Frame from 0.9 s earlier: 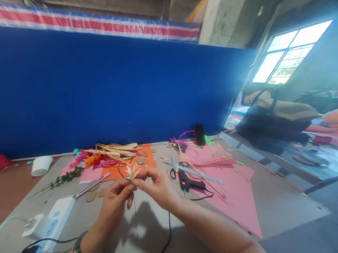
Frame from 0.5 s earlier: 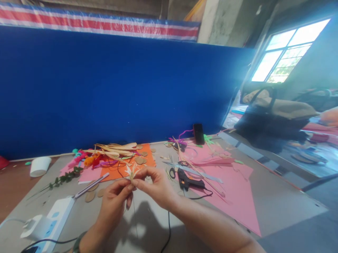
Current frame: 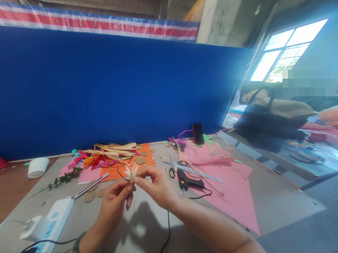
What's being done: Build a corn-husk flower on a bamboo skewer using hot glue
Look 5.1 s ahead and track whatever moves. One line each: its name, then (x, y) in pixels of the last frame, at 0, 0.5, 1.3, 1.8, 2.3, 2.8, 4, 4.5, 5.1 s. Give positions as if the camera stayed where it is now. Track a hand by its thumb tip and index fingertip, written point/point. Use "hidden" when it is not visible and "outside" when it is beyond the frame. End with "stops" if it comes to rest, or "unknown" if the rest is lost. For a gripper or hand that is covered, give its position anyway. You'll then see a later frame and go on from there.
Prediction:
corn-husk flower on a bamboo skewer: (132, 175) (132, 175) (132, 176) (131, 175) (132, 175) (132, 175) (126, 173) (128, 170) (133, 162)
left hand: (131, 185)/(131, 185) (132, 186)/(132, 185) (131, 186)/(132, 188) (131, 185)/(132, 184) (131, 185)/(132, 183) (131, 185)/(132, 183) (127, 180)/(124, 180) (126, 178)/(126, 175) (119, 157)/(123, 162)
right hand: (135, 179)/(136, 182) (136, 179)/(139, 185) (136, 179)/(140, 185) (135, 179)/(138, 185) (136, 179)/(140, 184) (136, 179)/(141, 184) (131, 187)/(135, 180) (132, 180)/(132, 184) (139, 170)/(140, 174)

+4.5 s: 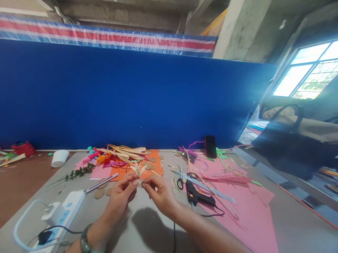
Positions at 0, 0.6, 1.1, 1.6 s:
corn-husk flower on a bamboo skewer: (139, 173) (146, 166) stops
left hand: (138, 181)/(137, 178) (134, 159)/(137, 164) (137, 161)/(136, 168) (138, 164)/(140, 167)
right hand: (143, 183)/(142, 187) (150, 174)/(150, 178) stops

